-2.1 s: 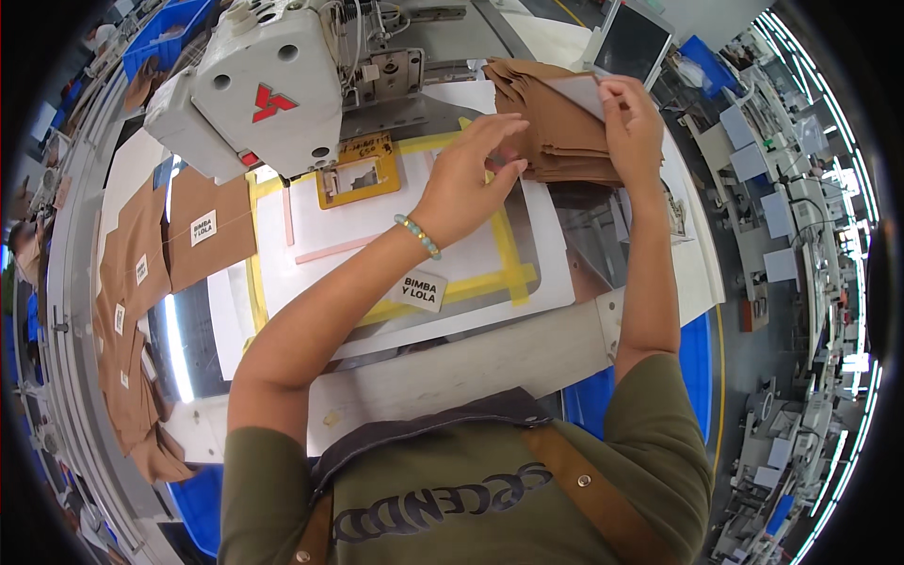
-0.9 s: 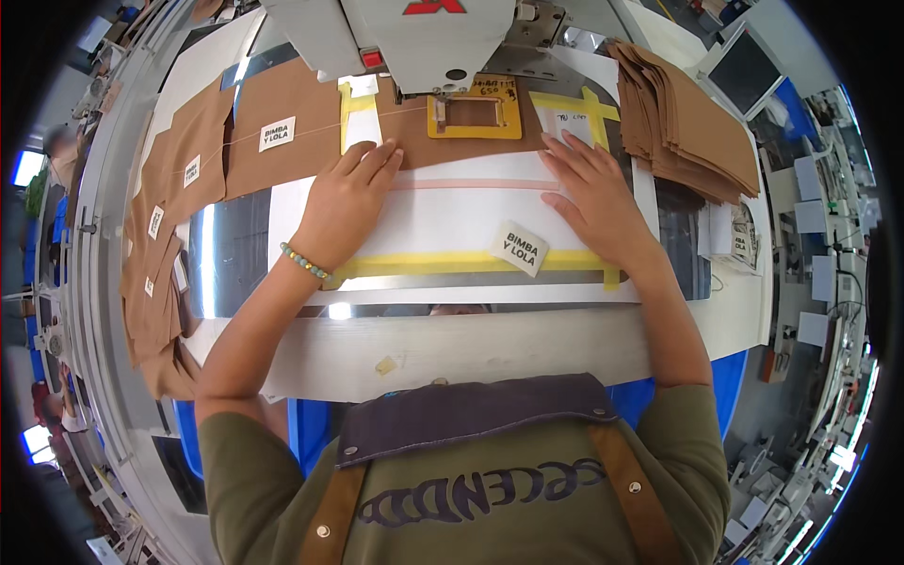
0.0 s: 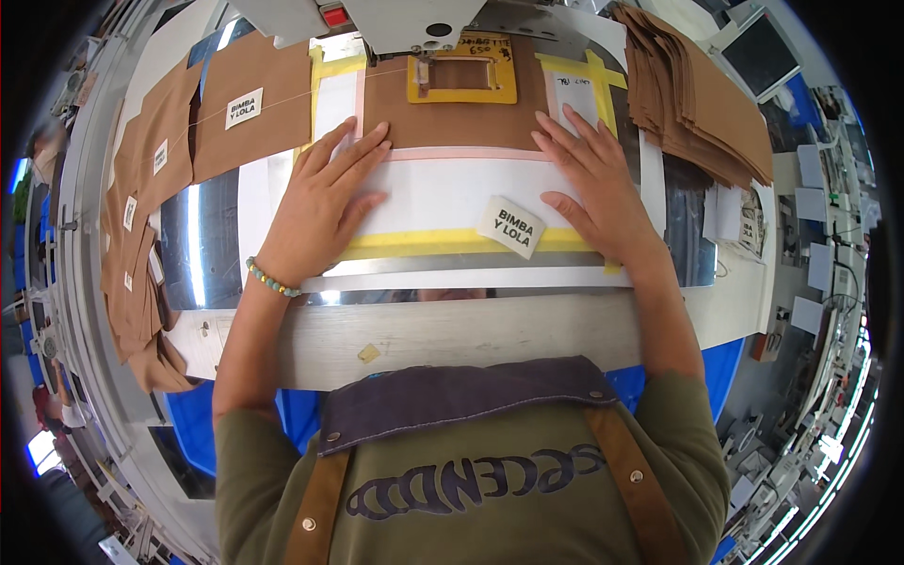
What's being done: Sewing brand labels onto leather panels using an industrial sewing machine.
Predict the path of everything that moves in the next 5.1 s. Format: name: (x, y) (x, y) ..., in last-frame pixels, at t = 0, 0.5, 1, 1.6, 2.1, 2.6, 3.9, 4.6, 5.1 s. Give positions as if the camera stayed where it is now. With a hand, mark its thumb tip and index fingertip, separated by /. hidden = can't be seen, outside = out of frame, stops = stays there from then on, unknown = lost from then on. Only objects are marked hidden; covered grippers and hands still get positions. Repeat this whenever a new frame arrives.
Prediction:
white brand label: (513, 226) (513, 226) (513, 226) (508, 227) (484, 196) (467, 172) (459, 81) (450, 84) (450, 76)
white brand label: hidden hidden hidden hidden hidden (465, 208) (476, 191) stops
left hand: (375, 199)/(386, 143) (384, 202)/(384, 141) (378, 196)/(378, 140) (466, 240)/(485, 181) (462, 223)/(470, 178) (442, 207)/(457, 164) (424, 129)/(434, 88) (402, 129)/(406, 83) (397, 128)/(403, 83)
right hand: (542, 193)/(542, 131) (542, 200)/(539, 138) (543, 193)/(541, 139) (505, 216)/(511, 190) (502, 214)/(504, 181) (488, 172)/(485, 164) (502, 100)/(478, 87) (489, 98)/(446, 91) (491, 94)/(446, 83)

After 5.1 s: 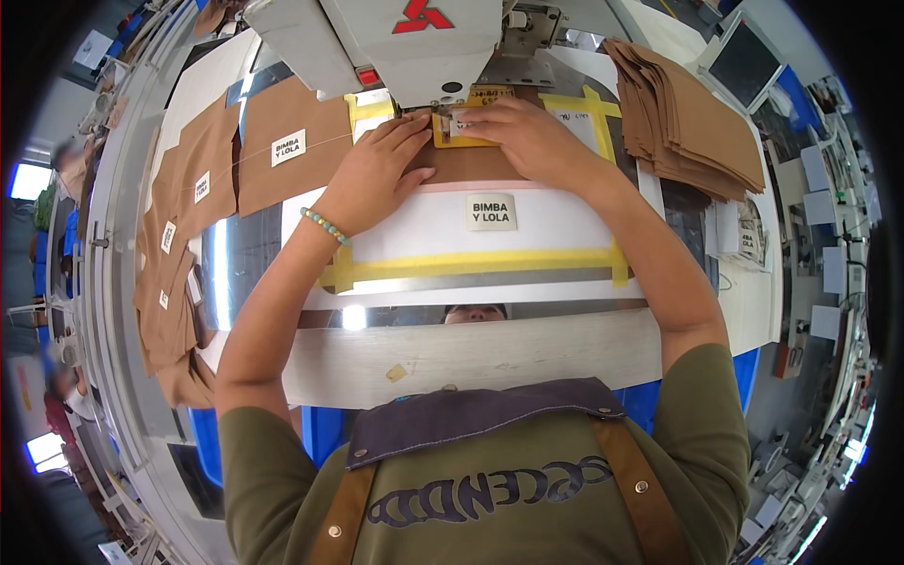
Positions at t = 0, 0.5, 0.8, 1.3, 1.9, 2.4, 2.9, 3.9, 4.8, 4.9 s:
brown leather panel: (477, 151) (477, 151) (477, 151) (477, 142) (472, 144) (470, 139) (467, 131) (493, 145) (464, 152) (457, 150)
white brand label: (468, 123) (468, 109) (470, 109) (466, 118) (468, 116) (474, 108) (504, 110) (504, 110) (425, 145) (420, 147)
left hand: (423, 170)/(428, 130) (405, 169)/(409, 127) (423, 169)/(429, 122) (449, 164)/(455, 126) (456, 159)/(468, 130) (453, 157)/(463, 129) (428, 155)/(427, 113) (407, 154)/(410, 146) (393, 190)/(398, 184) (389, 193)/(392, 185)
right hand: (504, 137)/(465, 129) (499, 134)/(471, 120) (578, 120)/(564, 99) (588, 111)/(575, 100) (593, 108)/(583, 99) (595, 108)/(586, 100) (566, 136)/(551, 123) (525, 189)/(540, 174) (529, 186)/(524, 160) (528, 181)/(521, 164)

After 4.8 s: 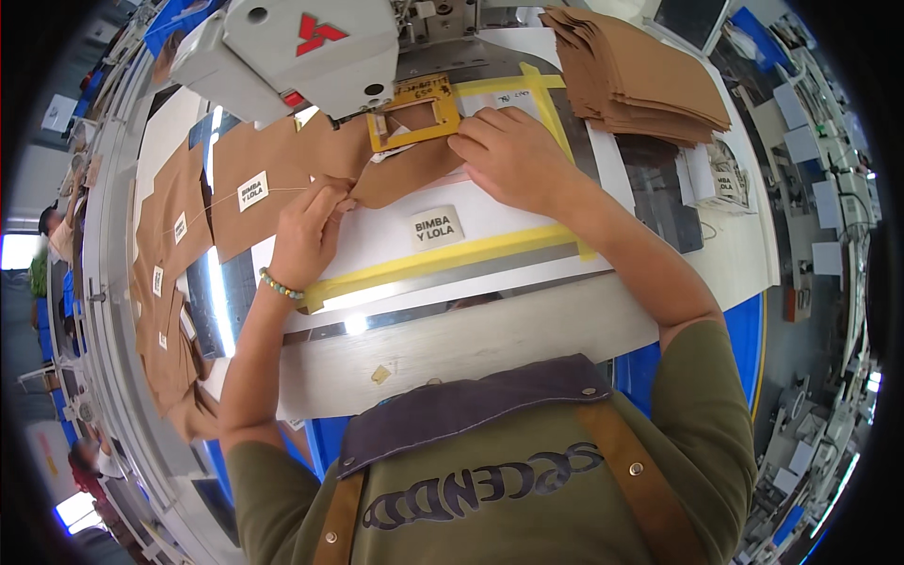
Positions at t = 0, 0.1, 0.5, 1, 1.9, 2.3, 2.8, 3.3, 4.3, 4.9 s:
brown leather panel: (388, 155) (383, 155) (344, 167) (257, 179) (272, 180) stops
brown leather panel with label: (254, 191) (254, 191) (235, 192) (199, 195) stops
white brand label: (348, 158) (346, 161) (341, 170) (261, 180) (270, 182) stops
small bunch of white brand labels: hidden hidden hidden (726, 186) (724, 177) (732, 174) (732, 172) (737, 179) (479, 211) (476, 267)
left hand: (341, 204)/(344, 197) (339, 207)/(339, 199) (281, 220)/(285, 209) (208, 244)/(211, 217) (300, 216)/(309, 198) (303, 217)/(312, 196) (303, 219)/(312, 196) (304, 216)/(312, 195) (428, 177)/(487, 180) (483, 279)/(496, 285)
right hand: (472, 173)/(461, 148) (471, 168)/(460, 152) (500, 189)/(492, 179) (759, 176)/(761, 167) (739, 181)/(738, 177) (755, 194)/(759, 186) (734, 185)/(740, 175) (741, 193)/(743, 176) (519, 211)/(479, 179) (495, 265)/(461, 233)

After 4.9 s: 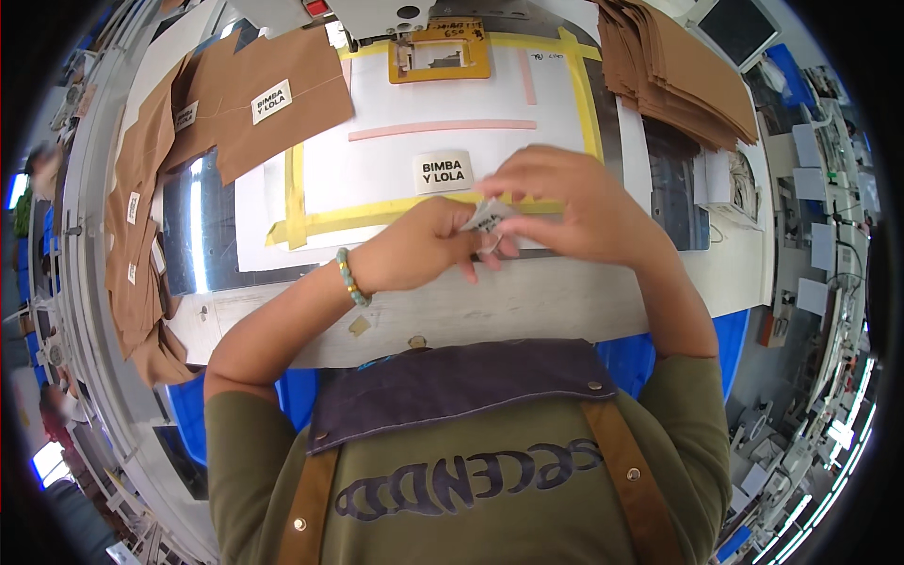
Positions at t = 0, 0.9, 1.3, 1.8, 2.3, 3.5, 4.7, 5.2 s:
small bunch of white brand labels: (487, 220) (426, 170) (423, 179) (422, 179) (430, 178) hidden hidden hidden
stack of white brand labels: hidden hidden (748, 198) (737, 190) (740, 195) (448, 172) (454, 172) (443, 170)
left hand: (494, 234)/(505, 244) (416, 202)/(435, 134) (402, 201)/(428, 146) (404, 201)/(430, 148) (406, 199)/(437, 149) (441, 223)/(440, 104) (443, 214)/(445, 136) (197, 528)/(471, 553)
right hand: (512, 220)/(481, 178) (668, 137)/(669, 129) (763, 205)/(765, 202) (728, 194)/(739, 201) (741, 199)/(742, 200) (464, 211)/(460, 199) (477, 212)/(496, 177) (684, 84)/(694, 70)

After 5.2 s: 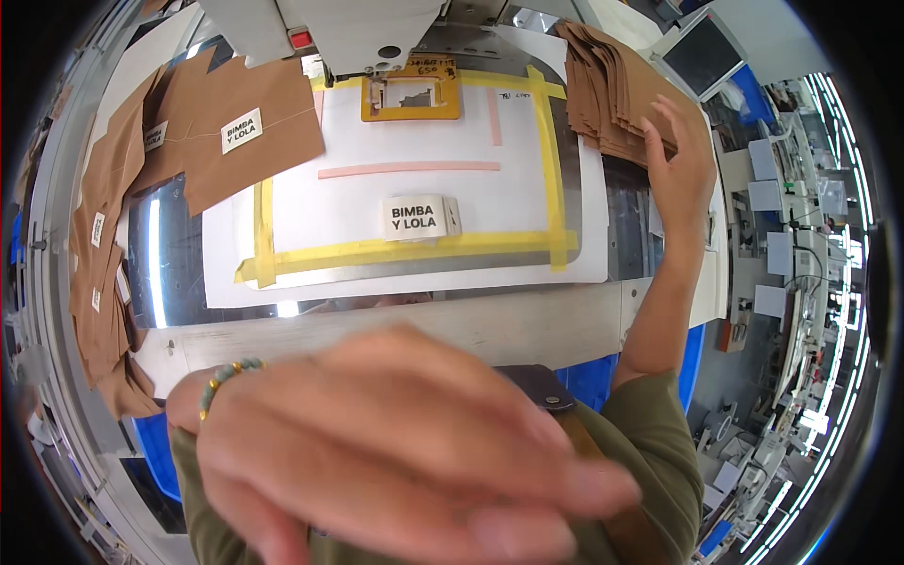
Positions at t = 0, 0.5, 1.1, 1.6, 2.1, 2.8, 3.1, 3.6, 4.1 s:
brown leather panel: (653, 93) (661, 97) (560, 108) (544, 116) (544, 110) (523, 121) (527, 137) (426, 116) (406, 119)
left hand: outside/(504, 562) outside (467, 163)/(499, 118) (434, 172)/(454, 149) (465, 177)/(474, 171) (465, 179)/(466, 159) (434, 174)/(445, 164) (353, 165)/(365, 150) (345, 214)/(348, 158)
right hand: (645, 122)/(656, 108) (663, 125)/(661, 118) (502, 146)/(497, 133) (644, 148)/(688, 104) (641, 147)/(665, 92) (555, 202)/(549, 186) (532, 229)/(528, 216) (519, 150)/(495, 109) (485, 199)/(486, 141)

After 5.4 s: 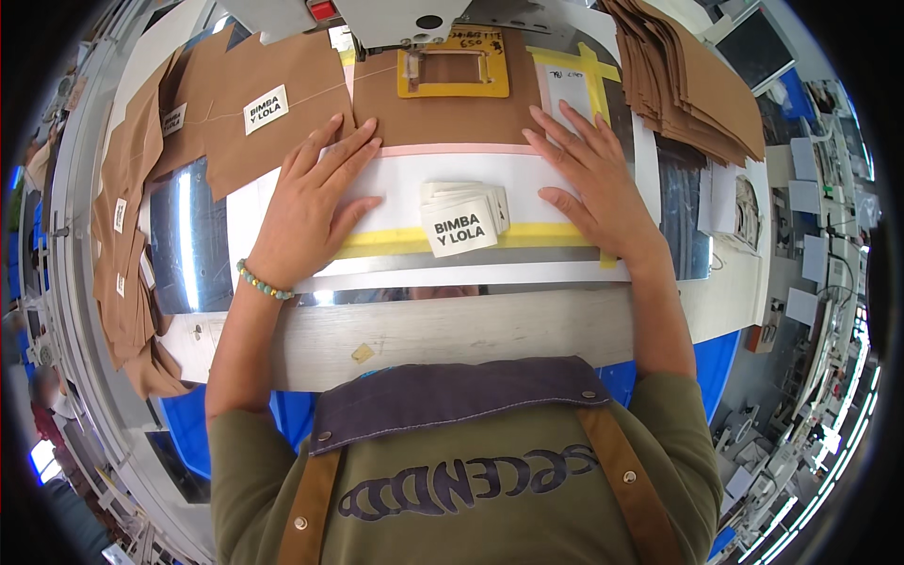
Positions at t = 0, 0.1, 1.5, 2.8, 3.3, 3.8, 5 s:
stack of white brand labels: (465, 216) (465, 216) (477, 194) (478, 201) (466, 202) stops
white brand label: (459, 227) (459, 227) (471, 197) (448, 207) (460, 130) (449, 73) (441, 75)
left hand: (371, 200)/(375, 141) (365, 198)/(374, 138) (442, 190)/(440, 171) (449, 239)/(439, 176) (433, 212)/(422, 128) (413, 154)/(423, 96) (390, 127)/(395, 84)

